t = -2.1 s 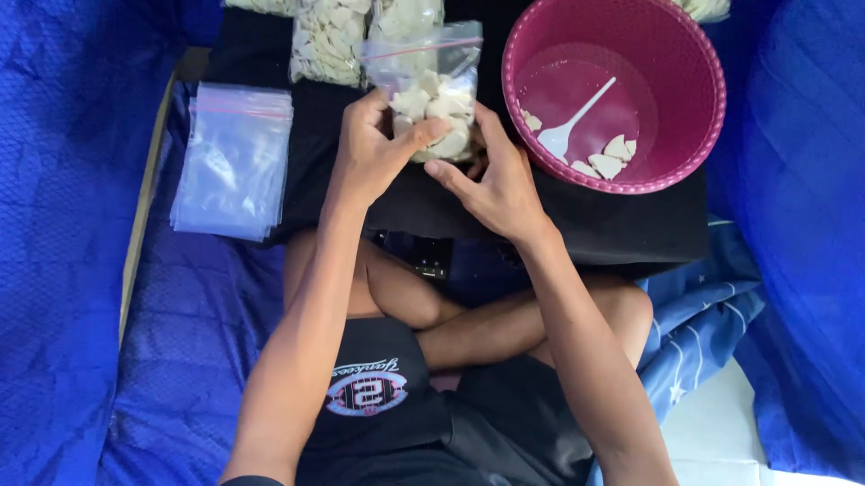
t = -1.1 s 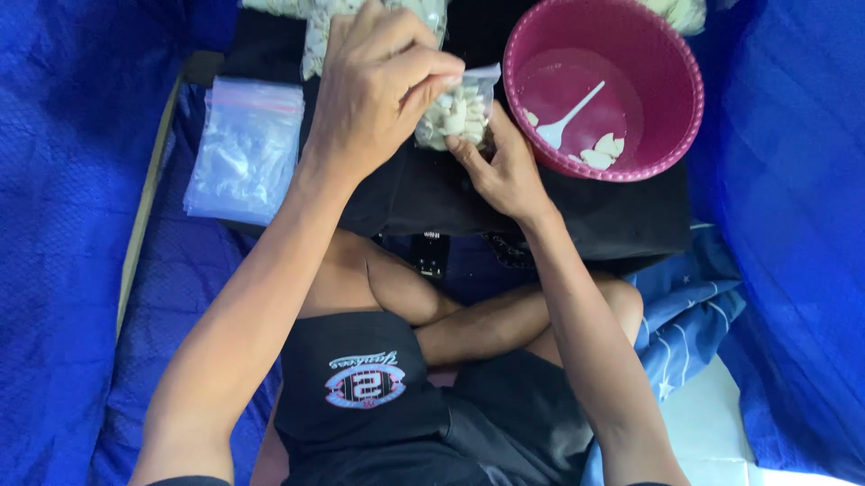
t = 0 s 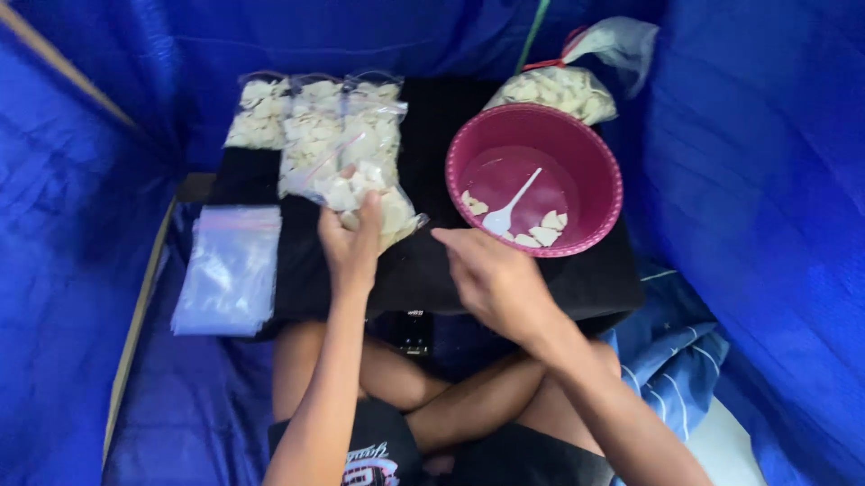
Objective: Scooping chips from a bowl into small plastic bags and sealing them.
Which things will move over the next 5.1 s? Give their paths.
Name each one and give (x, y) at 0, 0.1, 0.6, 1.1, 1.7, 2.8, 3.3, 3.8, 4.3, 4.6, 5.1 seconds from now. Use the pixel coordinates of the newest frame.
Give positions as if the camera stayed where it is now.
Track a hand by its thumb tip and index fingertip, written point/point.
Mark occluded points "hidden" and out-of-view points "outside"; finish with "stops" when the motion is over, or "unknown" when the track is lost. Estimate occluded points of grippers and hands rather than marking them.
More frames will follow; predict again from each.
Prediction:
small zip bag of chips: (365, 197) (380, 205) (418, 192) (421, 194) (421, 215) (427, 223) stops
white plastic spoon: (511, 204) (511, 204) (527, 203) (536, 219) (505, 189) (484, 146) (501, 213) (505, 153) (462, 161) (457, 167) (468, 155)
left hand: (381, 192)/(361, 177) (388, 194)/(367, 178) (432, 199)/(400, 158) (433, 201)/(399, 162) (413, 203)/(396, 162) (431, 214)/(404, 162) (430, 208)/(404, 156) (436, 212)/(409, 154) stops
right hand: (458, 256)/(434, 237) (522, 210)/(493, 192) (551, 199)/(556, 196) (563, 227)/(557, 230) (532, 190)/(526, 197) (518, 150)/(511, 149) (522, 212)/(512, 213) (536, 160)/(526, 155) (497, 159)/(482, 159) (490, 165)/(479, 166) (502, 154)/(489, 152)

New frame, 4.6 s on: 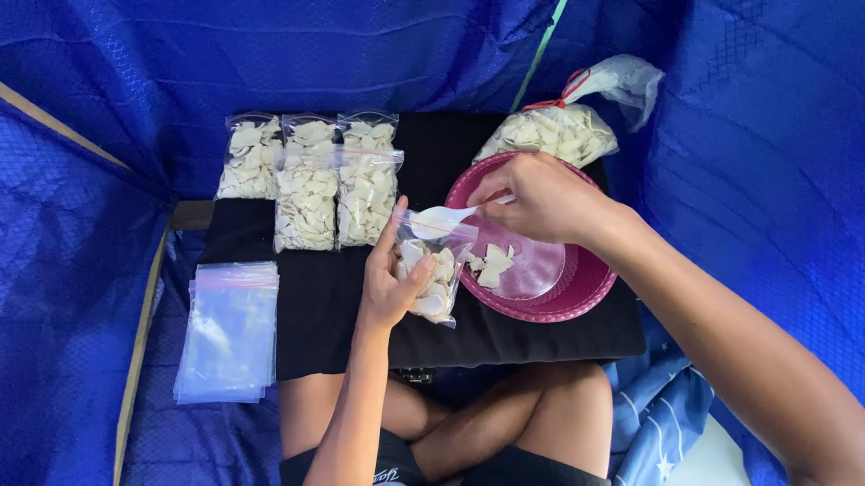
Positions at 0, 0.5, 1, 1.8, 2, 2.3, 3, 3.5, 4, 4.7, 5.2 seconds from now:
small zip bag of chips: (432, 269) (431, 268) (428, 264) (429, 260) (428, 262) (428, 260) (432, 261) (431, 266) (434, 267) (433, 264) (425, 234)
white plastic spoon: (457, 216) (468, 205) (452, 211) (522, 248) (517, 258) (509, 227) (504, 243) (507, 243) (485, 209) (479, 209) (511, 248)
left hand: (436, 262)/(407, 196) (436, 259)/(404, 193) (433, 261)/(408, 205) (432, 256)/(421, 222) (432, 257)/(420, 221) (433, 258)/(421, 222) (435, 258)/(425, 222) (439, 263)/(422, 215) (443, 270)/(425, 214) (442, 264)/(431, 210) (436, 231)/(426, 225)
right hand: (490, 216)/(479, 214) (503, 207)/(490, 202) (487, 209)/(482, 208) (549, 250)/(542, 253) (539, 259)/(527, 259) (532, 230)/(528, 229) (527, 238)/(529, 241) (536, 249)/(523, 244) (518, 213)/(503, 203) (511, 204)/(498, 205) (549, 257)/(548, 243)

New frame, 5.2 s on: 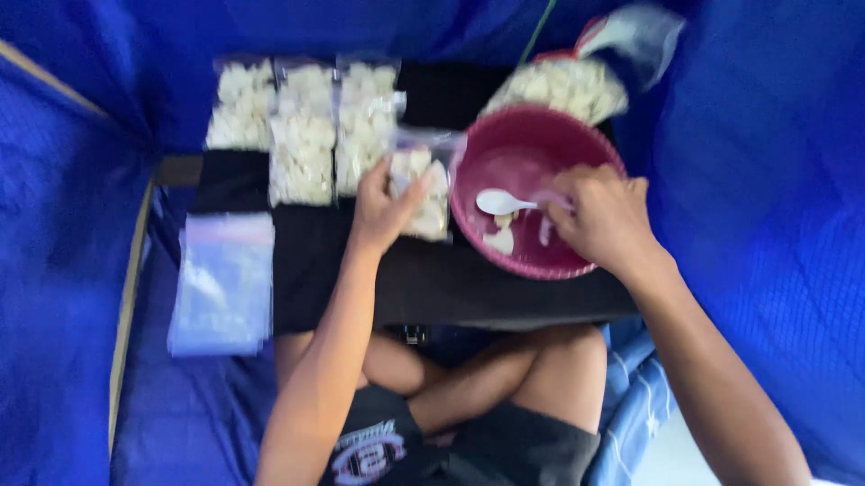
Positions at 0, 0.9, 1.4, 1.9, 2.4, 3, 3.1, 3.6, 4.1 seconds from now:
small zip bag of chips: (423, 186) (397, 209) (413, 242) (417, 249) (418, 247) (410, 221) (413, 220) (405, 215) (417, 210)
white plastic spoon: (512, 204) (508, 212) (508, 212) (508, 212) (508, 212) (508, 212) (508, 212) (508, 212) (498, 185)
left hand: (435, 182)/(424, 177) (396, 210)/(390, 189) (414, 241)/(414, 214) (424, 239)/(423, 236) (424, 224)/(420, 228) (423, 238)/(351, 147) (428, 257)/(338, 179) (437, 224)/(395, 175) (441, 217)/(400, 150)
right hand: (552, 213)/(551, 200) (407, 271)/(442, 227) (405, 270)/(406, 240) (407, 271)/(409, 244) (407, 269)/(408, 241) (409, 258)/(409, 236) (417, 257)/(416, 224) (520, 251)/(493, 231) (540, 201)/(537, 200)

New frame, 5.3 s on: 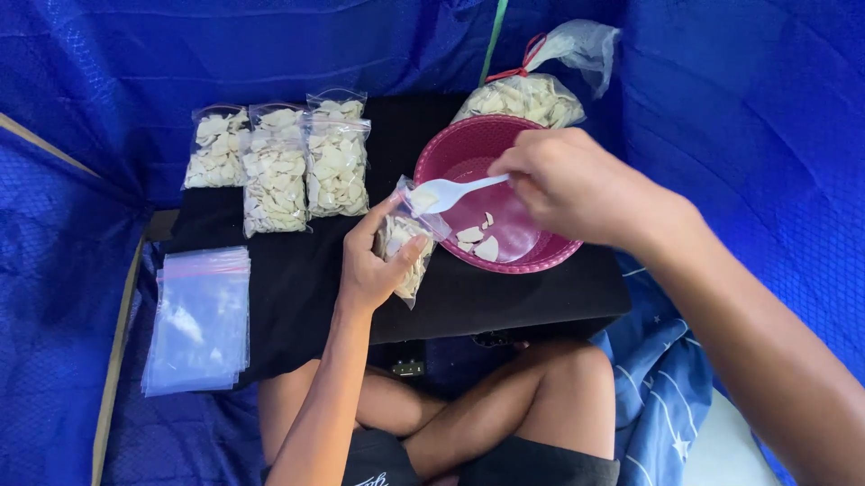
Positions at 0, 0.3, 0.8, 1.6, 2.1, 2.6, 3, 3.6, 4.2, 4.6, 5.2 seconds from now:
white plastic spoon: (458, 189) (470, 161) (493, 223) (462, 181) (482, 190) (497, 234) (517, 231) (505, 203) (503, 240) (488, 208) (480, 187)
right hand: (516, 182)/(512, 191) (528, 164)/(521, 163) (534, 224)/(524, 228) (509, 180)/(496, 183) (517, 199)/(513, 196) (537, 229)/(527, 236) (551, 221)/(550, 233) (544, 204)/(539, 214) (541, 233)/(537, 244) (543, 206)/(529, 213) (526, 188)/(522, 187)

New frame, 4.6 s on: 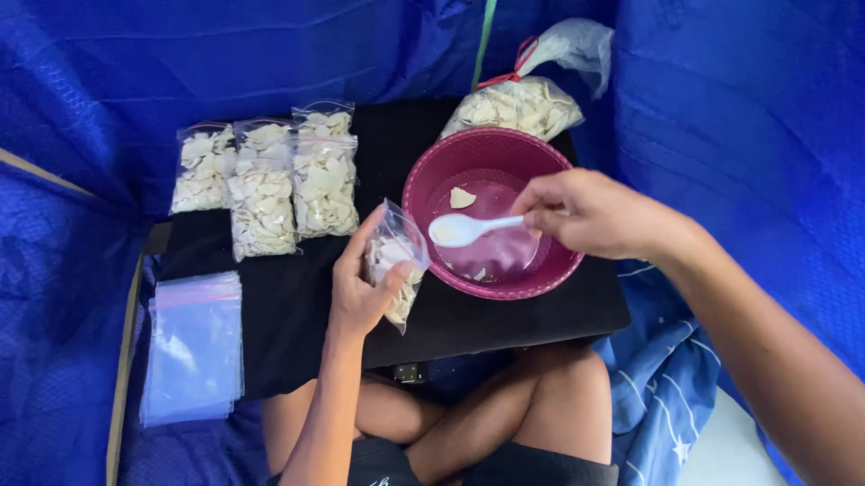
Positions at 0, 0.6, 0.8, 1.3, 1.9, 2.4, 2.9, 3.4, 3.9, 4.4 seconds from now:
small zip bag of chips: (396, 263) (385, 259) (391, 258) (401, 270) (428, 283) (398, 268) stops
white plastic spoon: (477, 227) (473, 200) (476, 206) (490, 243) (503, 262) (471, 228) (490, 182) (466, 244) (449, 218) (476, 210)
left hand: (411, 268)/(384, 213) (400, 261)/(378, 214) (406, 260)/(390, 218) (422, 282)/(404, 232) (448, 303)/(429, 264) (418, 284)/(390, 228) (419, 275)/(389, 219) (409, 266)/(383, 214) stops
right hand: (535, 223)/(521, 229) (518, 202)/(514, 200) (517, 226)/(511, 215) (547, 227)/(527, 236) (552, 245)/(541, 257) (531, 223)/(514, 235) (529, 191)/(522, 190) (512, 251)/(497, 258) (504, 223)/(484, 224) (518, 220)/(509, 221)

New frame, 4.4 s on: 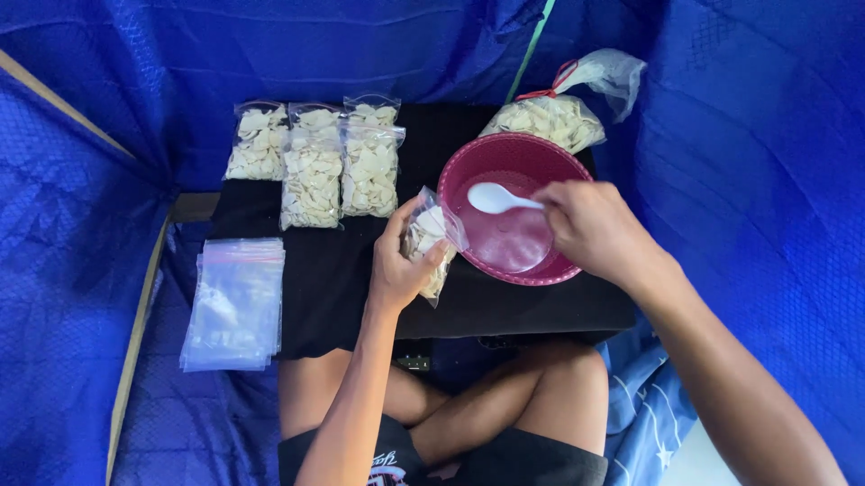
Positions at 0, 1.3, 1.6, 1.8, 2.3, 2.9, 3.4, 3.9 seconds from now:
small zip bag of chips: (431, 243) (390, 240) (403, 245) (400, 253) (392, 247) (383, 295) (384, 291) (383, 286)
white plastic spoon: (508, 201) (516, 220) stops
left hand: (449, 247)/(424, 201) (408, 252)/(380, 218) (401, 252)/(383, 217) (417, 255)/(394, 199) (404, 247)/(376, 208) (406, 316)/(386, 259) (392, 289)/(393, 280) (383, 277)/(387, 255)
right hand: (549, 210)/(539, 213) (450, 259)/(470, 218) (402, 276)/(413, 237) (403, 278)/(404, 245) (413, 273)/(414, 230) (422, 262)/(416, 266) (418, 269)/(415, 257) (412, 269)/(406, 271)

